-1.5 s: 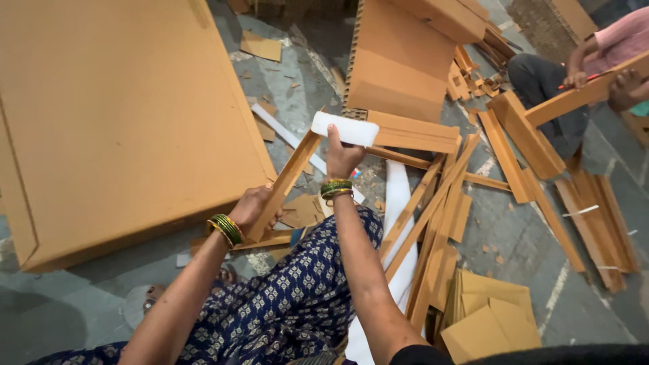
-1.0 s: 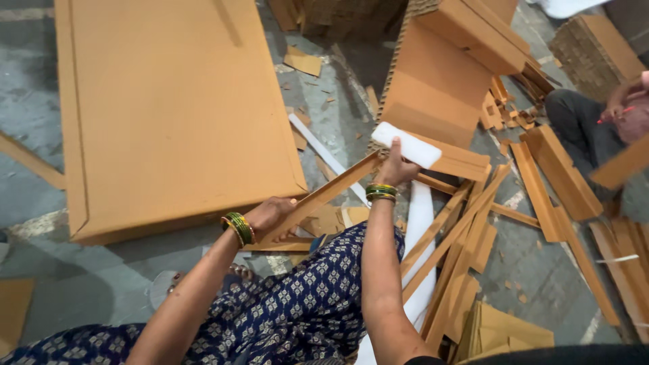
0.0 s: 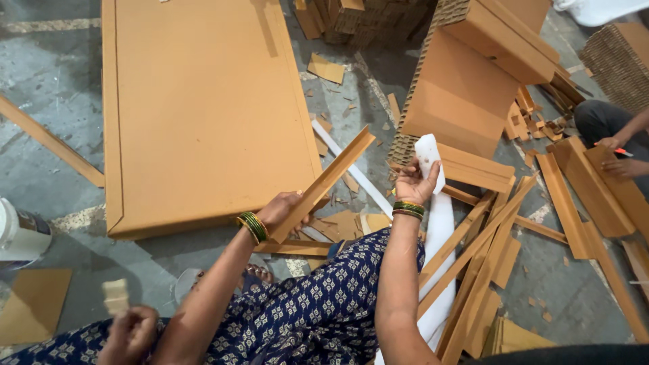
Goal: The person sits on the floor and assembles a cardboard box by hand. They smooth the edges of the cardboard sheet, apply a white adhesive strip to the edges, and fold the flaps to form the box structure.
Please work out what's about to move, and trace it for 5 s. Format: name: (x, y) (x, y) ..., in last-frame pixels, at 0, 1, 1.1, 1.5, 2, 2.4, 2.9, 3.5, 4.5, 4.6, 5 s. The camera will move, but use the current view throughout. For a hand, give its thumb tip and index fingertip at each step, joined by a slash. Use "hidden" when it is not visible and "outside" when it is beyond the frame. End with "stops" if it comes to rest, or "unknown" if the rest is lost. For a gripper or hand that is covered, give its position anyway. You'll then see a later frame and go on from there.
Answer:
white foam piece: (430, 162) (431, 153) (431, 153) (378, 141) (315, 92) (192, 95) (331, 111) (356, 180) stops
glued cardboard angle strip: (319, 189) (272, 141) (269, 139) (300, 151) (163, 121) (41, 196) (77, 235) (93, 241) (110, 215) stops
left hand: (301, 190)/(308, 208) (258, 160)/(276, 171) (255, 158)/(272, 168) (279, 169)/(294, 181) (165, 148)/(191, 151) (73, 220)/(109, 209) (76, 255)/(107, 252) (66, 266)/(75, 262) (299, 203)/(291, 166) stops
right hand: (439, 161)/(429, 155) (441, 153)/(430, 148) (442, 153)/(430, 148) (378, 143)/(376, 138) (327, 101)/(318, 100) (205, 101)/(198, 102) (338, 115)/(335, 112) (365, 179)/(367, 183) (317, 125)/(296, 138) (317, 123)/(291, 138) (309, 119)/(290, 127)

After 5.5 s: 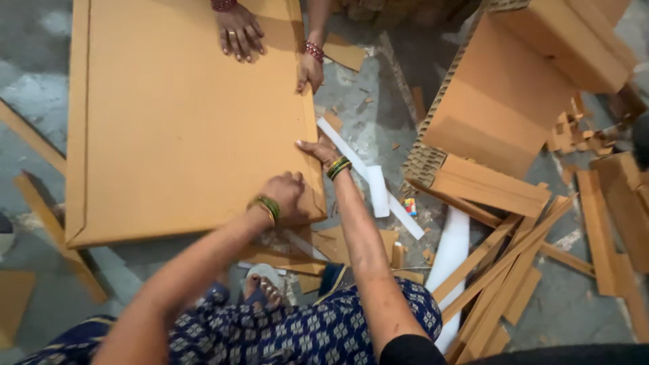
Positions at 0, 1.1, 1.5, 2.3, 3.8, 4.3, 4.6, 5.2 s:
left hand: (306, 215)/(296, 190) (326, 139)/(314, 136) (322, 111)/(305, 111) (312, 173)/(297, 125) (323, 180)/(309, 132) (104, 179)/(88, 187) (73, 310)/(51, 315) (46, 346)/(25, 308)
right hand: (299, 146)/(302, 131) (291, 152)/(304, 141) (293, 148)/(312, 149) (327, 132)/(316, 124) (313, 91)/(304, 96) (308, 70)/(305, 78) (302, 66)/(308, 65) (297, 67)/(302, 66)

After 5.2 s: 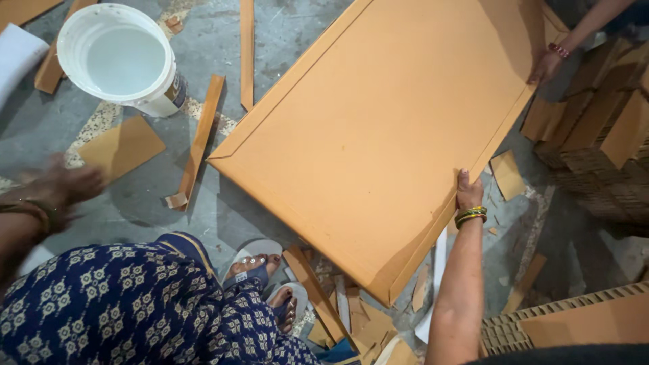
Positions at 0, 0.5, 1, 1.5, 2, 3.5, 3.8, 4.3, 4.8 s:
large flat cardboard box panel: (385, 127) (385, 127) (385, 127) (381, 135) (365, 128) (358, 139) (361, 147) (363, 140) (368, 128)
small brown tape scrap: (175, 201) (183, 200) (203, 148) (226, 90) stops
left hand: (124, 207)/(137, 166) (185, 213)/(183, 196) (197, 117)/(191, 88) (282, 139)/(274, 123) (299, 103)/(291, 102) (269, 125)/(249, 126) (275, 127)/(254, 129) (292, 105)/(283, 101) (298, 87)/(285, 84)
right hand: (464, 166)/(465, 166) (467, 154)/(493, 160) (465, 160)/(501, 172) (472, 158)/(499, 177) (448, 174)/(443, 179) (438, 228)/(419, 222) (416, 238)/(412, 233) (432, 209)/(430, 205) (450, 195)/(437, 190)

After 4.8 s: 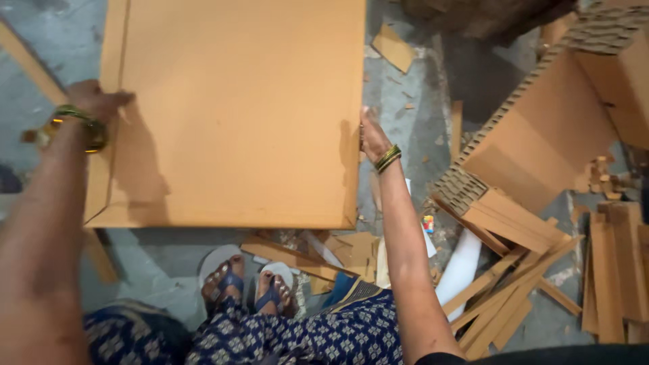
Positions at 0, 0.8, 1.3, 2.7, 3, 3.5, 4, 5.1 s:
large flat cardboard box panel: (233, 101) (250, 89) (264, 76) (260, 70) (263, 79) (251, 85) (238, 101) (229, 97)
left hand: (131, 89)/(114, 92) (139, 57)/(122, 51) (156, 28)/(142, 24) (142, 75)/(117, 99) (143, 88)/(122, 115) (130, 99)/(114, 126) (108, 110)/(93, 140) (102, 170)/(89, 172)
right hand: (363, 115)/(350, 114) (368, 71)/(364, 94) (379, 62)/(364, 80) (372, 95)/(368, 122) (379, 102)/(368, 127) (369, 130)/(362, 152) (388, 144)/(360, 158) (364, 171)/(356, 181)

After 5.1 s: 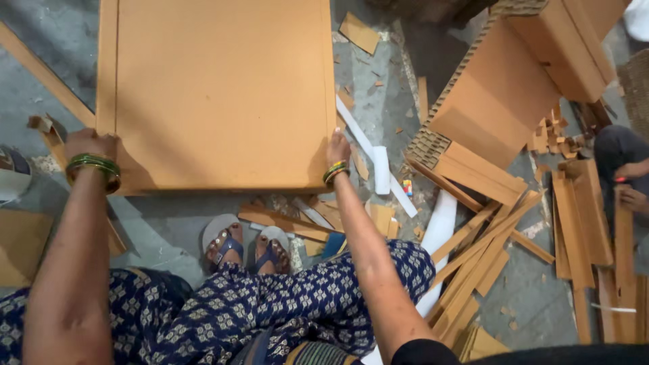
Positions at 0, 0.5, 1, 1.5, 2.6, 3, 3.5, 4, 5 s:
large flat cardboard box panel: (216, 83) (229, 65) (234, 49) (228, 58) (226, 74) (227, 66) (232, 62) (225, 82) (236, 74)
left hand: (113, 142)/(102, 146) (122, 117)/(109, 120) (138, 110)/(121, 111) (145, 86)/(124, 84) (122, 28)/(121, 29) (125, 31)/(109, 25) (137, 29)/outside (124, 119)/(111, 127) (301, 159)/(297, 124)
right hand: (339, 131)/(334, 145) (348, 116)/(342, 134) (338, 110)/(358, 111) (317, 97)/(350, 91) (328, 55)/(343, 46) (325, 48)/(347, 38) (320, 42)/(347, 32) (319, 126)/(351, 114) (326, 155)/(350, 137)

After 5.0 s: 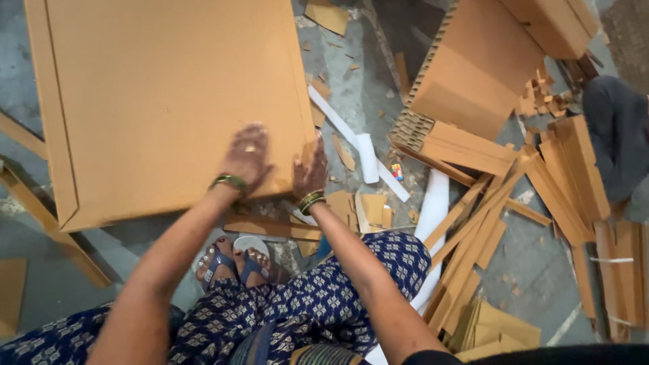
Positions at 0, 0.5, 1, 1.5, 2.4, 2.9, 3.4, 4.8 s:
large flat cardboard box panel: (172, 93) (172, 93) (186, 104) (174, 96) (182, 82) (184, 66) (186, 69) (191, 80)
left hand: (272, 167)/(261, 132) (153, 112)/(112, 80) (250, 212)/(261, 184) (85, 157)/(80, 167) (82, 118)/(72, 148) (66, 82)/(65, 115) (54, 66)/(62, 100) (64, 38)/(59, 58)
right hand: (296, 161)/(319, 139) (295, 160)/(316, 140) (318, 142)/(331, 130) (288, 124)/(322, 109) (297, 97)/(319, 99) (304, 73)/(328, 80) (299, 60)/(319, 71) (294, 41)/(315, 30)

